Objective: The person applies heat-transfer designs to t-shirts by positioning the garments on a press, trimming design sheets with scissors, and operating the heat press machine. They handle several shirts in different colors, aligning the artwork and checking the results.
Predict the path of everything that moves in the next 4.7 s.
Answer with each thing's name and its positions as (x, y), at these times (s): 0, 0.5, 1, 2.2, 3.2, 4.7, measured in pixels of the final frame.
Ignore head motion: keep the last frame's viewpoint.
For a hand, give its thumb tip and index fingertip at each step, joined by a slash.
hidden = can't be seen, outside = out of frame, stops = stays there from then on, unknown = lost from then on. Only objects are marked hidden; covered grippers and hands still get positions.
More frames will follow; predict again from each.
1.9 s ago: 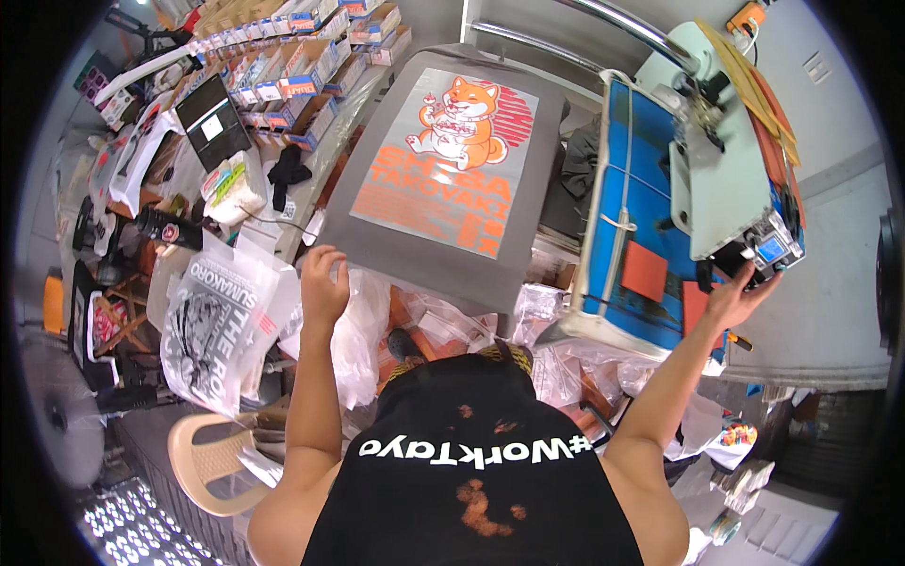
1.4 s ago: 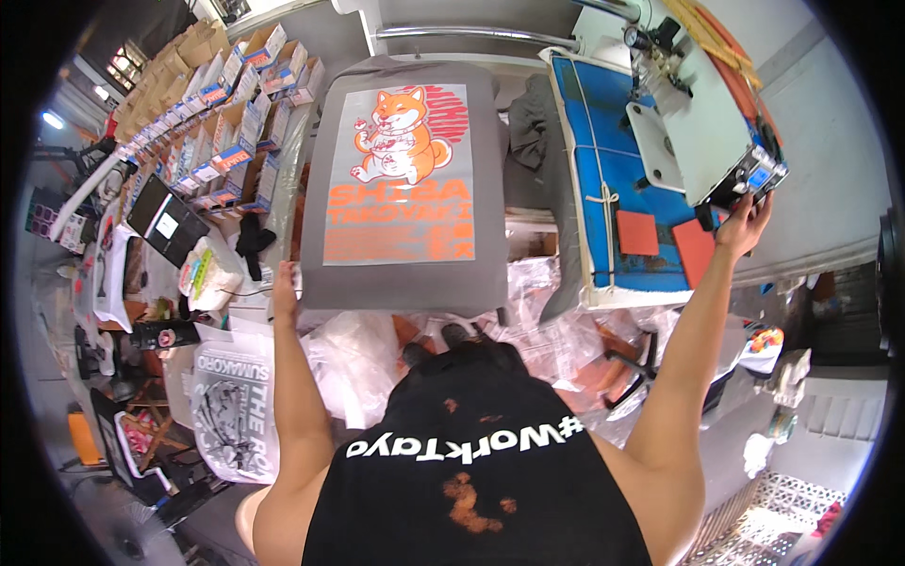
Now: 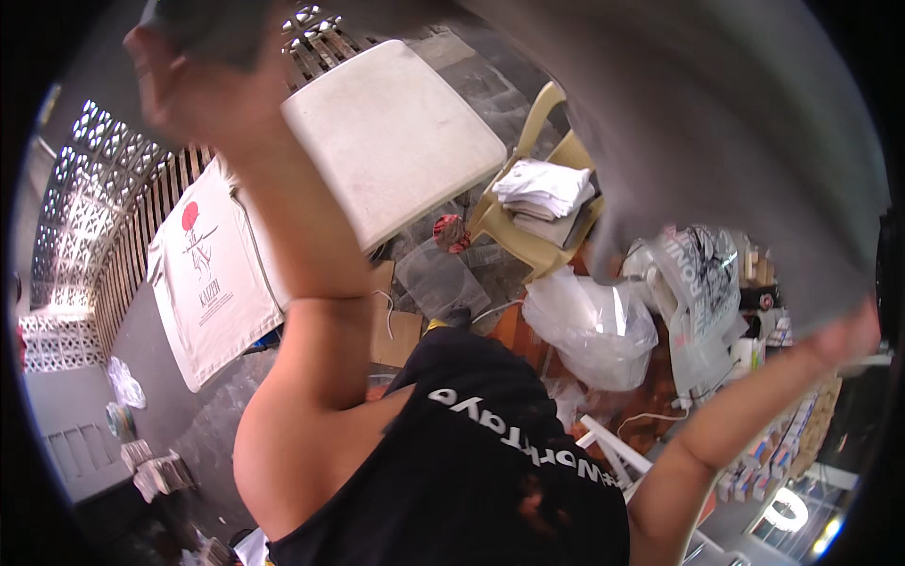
gray t-shirt with orange Shiba print: (707, 127) (376, 119) (399, 149) (399, 149) hidden hidden
black t-shirt: hidden hidden hidden (698, 295) (658, 455) (693, 495)
Ronin design transfer sheet: (693, 290) (693, 290) (693, 290) (701, 223) (702, 267) (702, 267)
left hand: (138, 46)/outside (257, 237)/(262, 232) (495, 211)/(486, 195) (707, 141)/(715, 141) (686, 421)/(681, 425) (737, 414)/(741, 415)

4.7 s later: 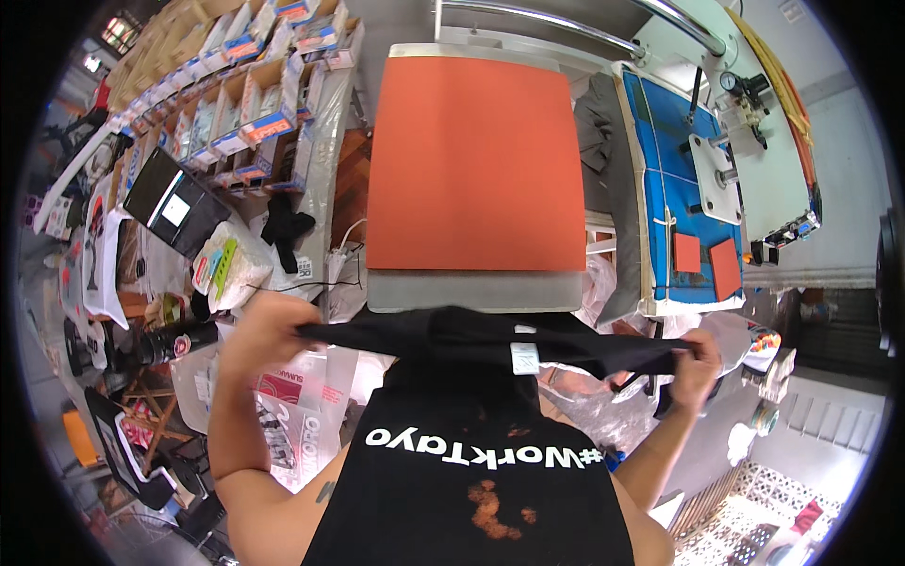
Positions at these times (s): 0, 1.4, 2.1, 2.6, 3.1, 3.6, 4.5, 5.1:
black t-shirt: (488, 340) (484, 234) (480, 221) (471, 226) (475, 224) (475, 229) (464, 226) (464, 226)
small red square pad: (687, 253) (687, 253) (661, 233) (456, 87) hidden hidden hidden hidden
left hand: (317, 342)/(309, 329) (338, 269)/(338, 264) (375, 215)/(374, 201) (439, 93)/(441, 85) (464, 133)/(462, 124) (462, 137)/(456, 130) (175, 120)/(175, 116) (187, 136)/(186, 125)
right hand: (681, 345)/(687, 337) (602, 308)/(597, 299) (660, 244)/(679, 244) (497, 137)/(502, 131) (500, 139)/(501, 132) (506, 137)/(507, 132) (462, 160)/(481, 139) (468, 162)/(485, 139)

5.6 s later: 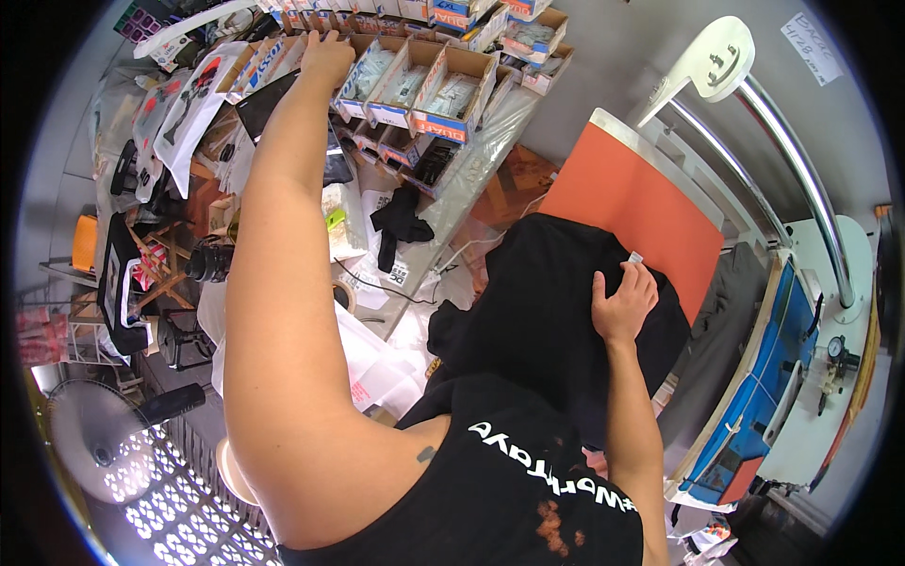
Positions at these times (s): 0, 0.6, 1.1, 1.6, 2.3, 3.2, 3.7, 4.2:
small neck label transfer: hidden hidden hidden hidden (436, 135) (631, 284) stops
left hand: (333, 66)/(340, 61) (323, 54)/(327, 49) (328, 63)/(329, 55) (324, 65)/(331, 55) (431, 128)/(449, 123) (597, 305)/(615, 282) (595, 304)/(615, 283) (599, 294)/(614, 282)
right hand: (600, 276)/(625, 265) (601, 277)/(626, 265) (601, 275)/(626, 265) (601, 275)/(626, 264) (610, 307)/(615, 303) (617, 308)/(636, 294) (608, 312)/(629, 294) (614, 304)/(629, 294)

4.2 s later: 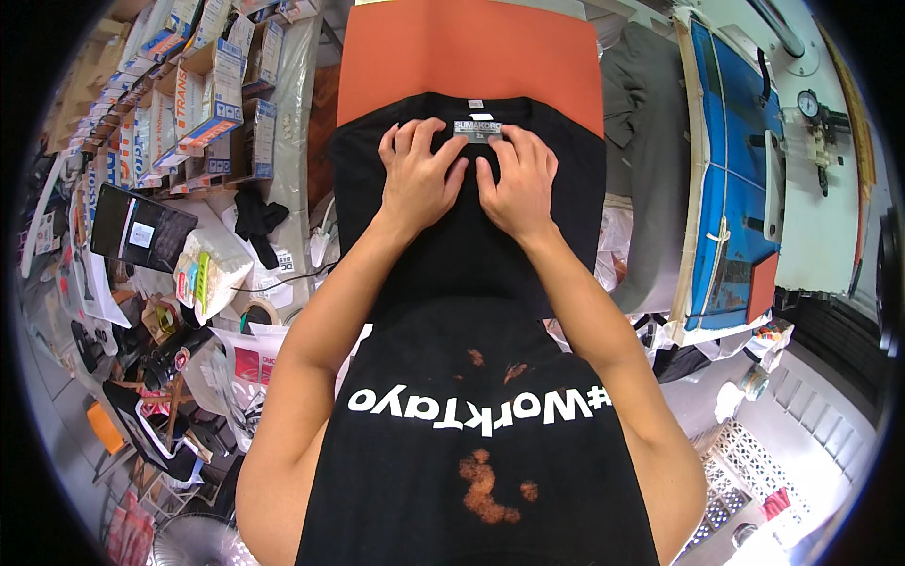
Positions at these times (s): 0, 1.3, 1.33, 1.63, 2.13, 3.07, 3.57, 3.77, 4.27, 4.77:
blue heat press head with control box: (769, 184) (693, 207) (668, 215) (582, 230) (535, 216) stops
gray t-shirt with wave print: (645, 141) (645, 141) (645, 141) (645, 141) (645, 141) (787, 323) outside outside (588, 495) (587, 488)
left hand: (459, 161)/(465, 138) (405, 151)/(405, 134) (389, 154)/(388, 137) (291, 212)/(287, 199) (386, 328)/(392, 335) (687, 458)/(697, 425) outside outside (661, 440)/(660, 436) (566, 429)/(564, 424)
right hand: (483, 160)/(495, 140) (692, 282)/(769, 291) (682, 284)/(782, 302) (560, 292)/(702, 292) (705, 284)/(724, 269) unknown

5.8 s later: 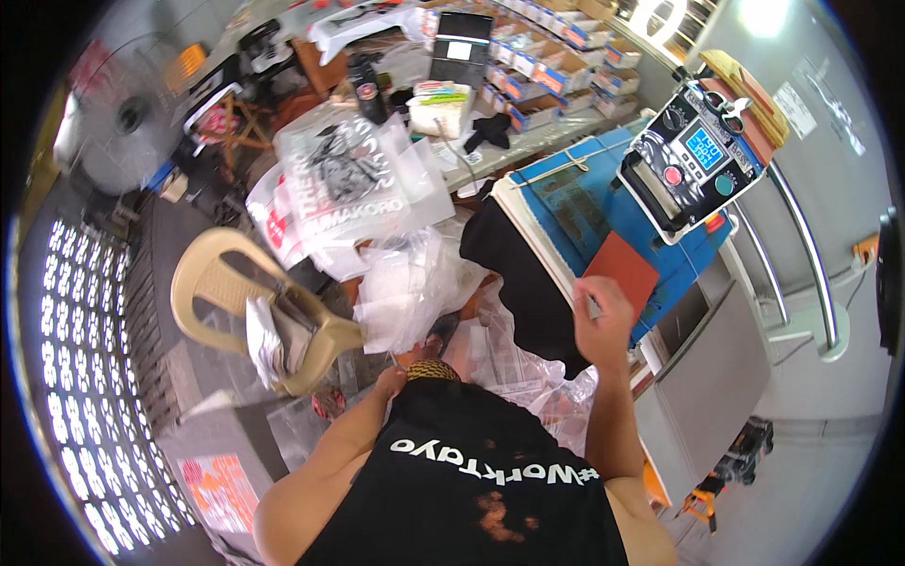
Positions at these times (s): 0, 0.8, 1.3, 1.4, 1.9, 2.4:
left hand: (400, 376)/(399, 374) (412, 309)/(410, 310) (430, 316)/(424, 317) (415, 324)/(410, 326) (418, 319)/(412, 322) (447, 275)/(446, 275)
right hand: (581, 294)/(581, 286) (619, 183)/(640, 202) (624, 188)/(641, 197) (623, 188)/(640, 193) (615, 190)/(632, 192) (620, 194)/(635, 198)

